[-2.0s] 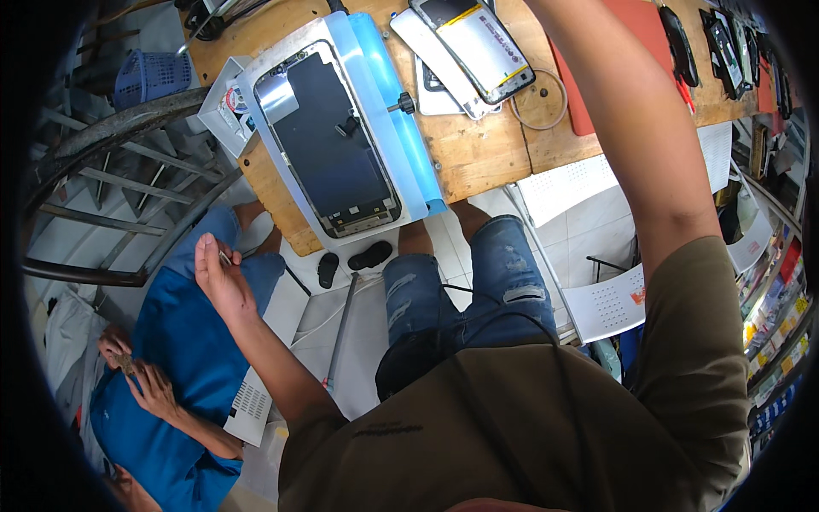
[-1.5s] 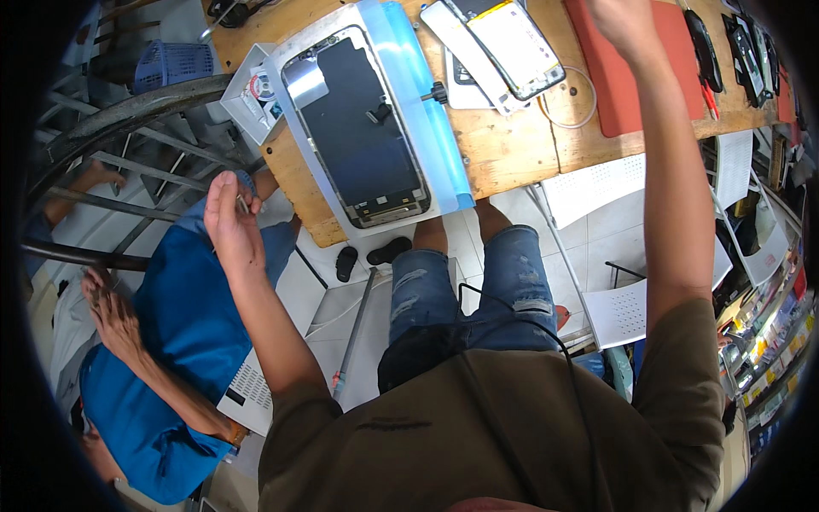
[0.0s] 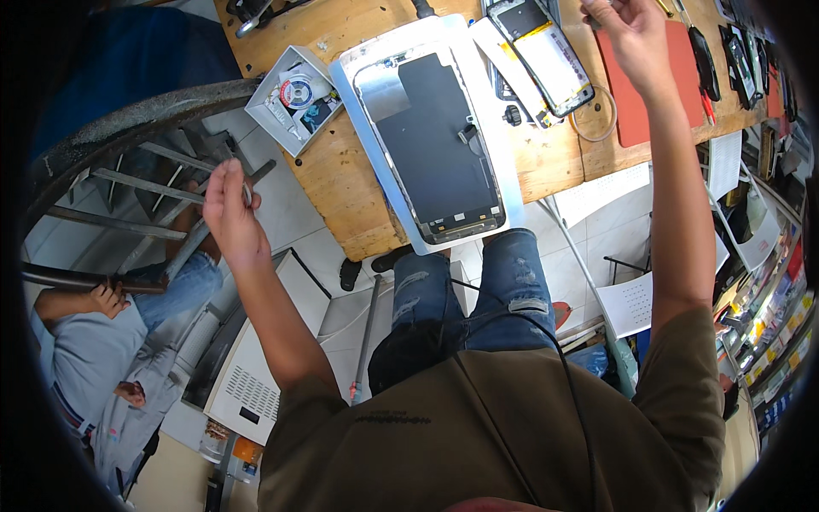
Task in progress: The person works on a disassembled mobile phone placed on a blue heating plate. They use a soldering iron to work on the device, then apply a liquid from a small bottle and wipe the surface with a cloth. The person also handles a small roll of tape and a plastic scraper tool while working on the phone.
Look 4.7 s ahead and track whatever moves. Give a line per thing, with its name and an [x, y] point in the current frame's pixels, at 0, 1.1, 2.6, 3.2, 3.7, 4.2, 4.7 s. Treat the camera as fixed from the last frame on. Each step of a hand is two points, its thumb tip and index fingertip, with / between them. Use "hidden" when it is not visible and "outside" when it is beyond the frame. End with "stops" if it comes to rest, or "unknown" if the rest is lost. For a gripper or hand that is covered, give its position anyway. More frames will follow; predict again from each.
small blue and white wire spool: hidden hidden hidden hidden [320, 139] [286, 115] [254, 114]
small grimy wrapped bottle: [594, 15] [459, 1] hidden [609, 10] [688, 46] [679, 50] [661, 42]
left hand: [231, 161]/[236, 159] [249, 281]/[254, 283] [263, 267]/[267, 270] [244, 217]/[248, 218] [344, 119]/[348, 114] [314, 85]/[315, 86] [266, 84]/[276, 83]
right hand: outside [461, 33]/outside outside [595, 23]/[592, 5] [677, 41]/[676, 39] [666, 48]/[665, 42] [648, 42]/[647, 37]

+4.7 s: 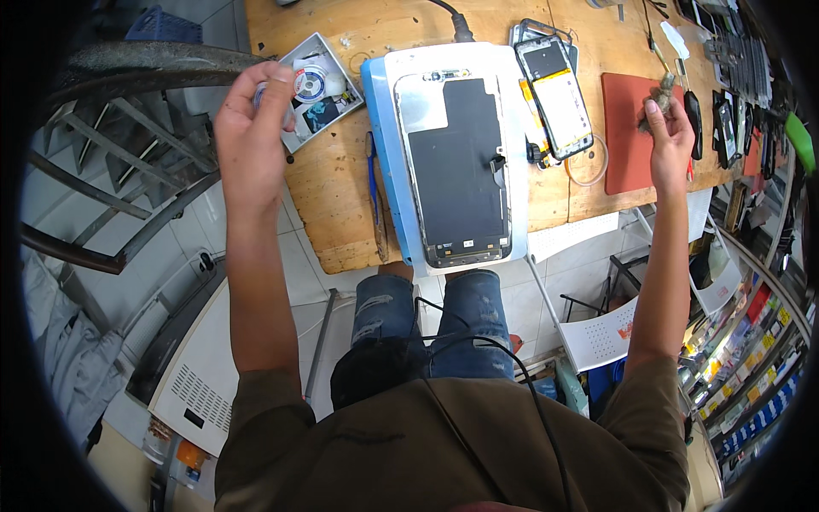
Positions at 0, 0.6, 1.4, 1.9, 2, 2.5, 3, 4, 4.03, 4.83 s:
small blue and white wire spool: [262, 95] [302, 78] [317, 88] [289, 33] [279, 31] [320, 63] [317, 28] [266, 31] [269, 32] [345, 24]
small grimy wrapped bottle: [659, 102] [670, 114] [665, 127] [653, 116] [649, 113] [663, 131] [657, 134] [641, 106] [643, 107] [656, 141]
left hand: [285, 65]/[293, 67] [341, 53]/[344, 53] [360, 69]/[358, 75] [319, 12]/[317, 14] [310, 6]/[309, 9] [366, 47]/[361, 52] [360, 8]/[359, 12] [294, 6]/[291, 10] [299, 9]/[297, 13] [384, 22]/[380, 27]
right hand: [648, 101]/[647, 96] [659, 111]/[658, 106] [657, 124]/[656, 116] [643, 115]/[642, 108] [639, 112]/[637, 107] [654, 128]/[653, 122] [646, 134]/[646, 125] [626, 111]/[625, 99] [630, 111]/[629, 99] [647, 141]/[647, 131]

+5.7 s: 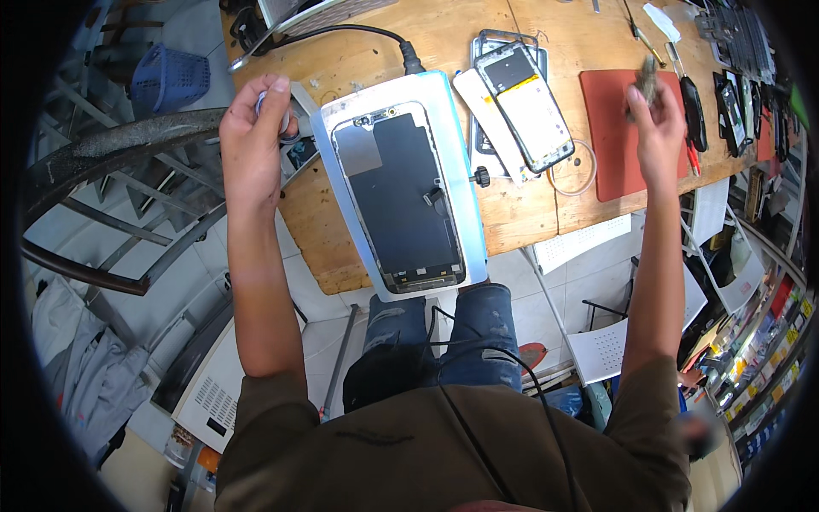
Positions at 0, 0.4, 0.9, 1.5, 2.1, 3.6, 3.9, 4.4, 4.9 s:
small blue and white wire spool: [261, 102] [249, 90] [243, 73] [255, 68] hidden hidden hidden hidden hidden
small grimy wrapped bottle: [645, 84] outside hidden hidden hidden hidden hidden hidden hidden
left hand: [284, 76]/[290, 78] [260, 59]/[264, 63] [254, 50]/[253, 51] [273, 51]/[265, 53] [287, 48]/[282, 43] [274, 30]/[271, 31] [290, 38]/[280, 30] [295, 44]/[285, 30] [292, 29]/[277, 21]
right hand: [630, 89]/[634, 76] outside outside outside outside outside outside [332, 4]/outside [338, 8]/[333, 0]

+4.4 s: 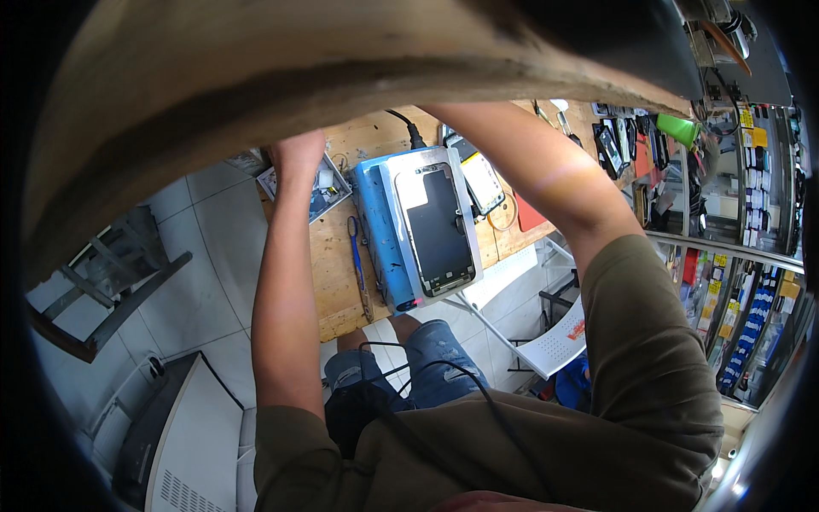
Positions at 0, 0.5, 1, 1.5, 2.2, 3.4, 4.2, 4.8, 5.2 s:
small grimy wrapped bottle: hidden hidden hidden hidden hidden hidden [430, 107] [391, 123] [384, 113]
left hand: [310, 104]/[300, 88] [311, 90]/[294, 78] [315, 99]/[304, 86] [288, 98]/[275, 89] [297, 99]/[284, 90] [326, 151]/[313, 148] [375, 152]/[351, 153] [369, 165]/[344, 166] [368, 164]/[341, 164]
right hand: [344, 77]/[337, 67] [347, 82]/[342, 74] [314, 94]/[305, 82] [305, 104]/[292, 92] [295, 105]/[282, 94] [371, 121]/[365, 90] [403, 102]/[397, 101] [394, 161]/[376, 141] [391, 158]/[360, 114]

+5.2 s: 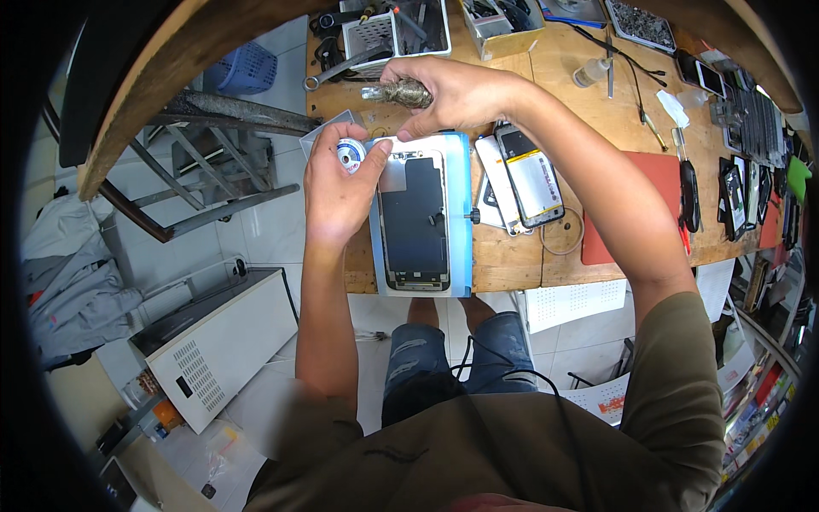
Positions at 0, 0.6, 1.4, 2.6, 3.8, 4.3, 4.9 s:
small blue and white wire spool: [349, 155] [354, 150] [346, 147] [269, 177] [338, 176] [313, 142] [366, 80]
small grimy wrapped bottle: [403, 92] [419, 91] [396, 68] hidden hidden hidden hidden
left hand: [384, 142]/[360, 139] [390, 144]/[365, 139] [384, 135]/[366, 135] [280, 155]/[286, 167] [363, 162]/[363, 162] [337, 120]/[342, 128] [380, 42]/[385, 37]
right hand: [401, 139]/[384, 93] [419, 136]/[401, 86] [388, 101]/[384, 76] [427, 70]/[439, 46] [464, 41]/[482, 62] [505, 24]/[508, 45] [403, 31]/[409, 33]

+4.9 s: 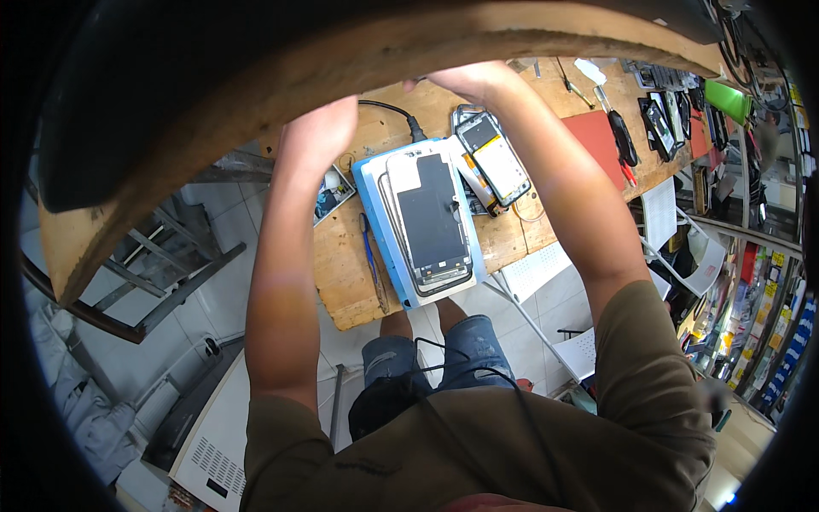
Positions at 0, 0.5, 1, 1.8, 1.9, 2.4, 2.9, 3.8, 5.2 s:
small blue and white wire spool: [330, 107] [369, 53] hidden hidden hidden hidden hidden hidden hidden
red-handled tweezers: [627, 173] [627, 173] [593, 158] [469, 121] [442, 130] [418, 136] [441, 109] [407, 138] [421, 100]
left hand: [342, 65]/[340, 61] [397, 54]/[381, 24] [319, 31]/[301, 24] [341, 19]/[325, 8] [347, 18]/[331, 8] [339, 19]/[324, 11] [340, 20]/[325, 1] [299, 4]/[300, 5] [262, 2]/outside
right hand: [373, 51]/[371, 52] [365, 32]/[355, 36] [604, 151]/[600, 146] [448, 133]/[436, 126] [434, 133]/[424, 131] [422, 134]/[417, 136] [439, 114]/[434, 116] [405, 128]/[402, 130] [417, 111]/[421, 102]

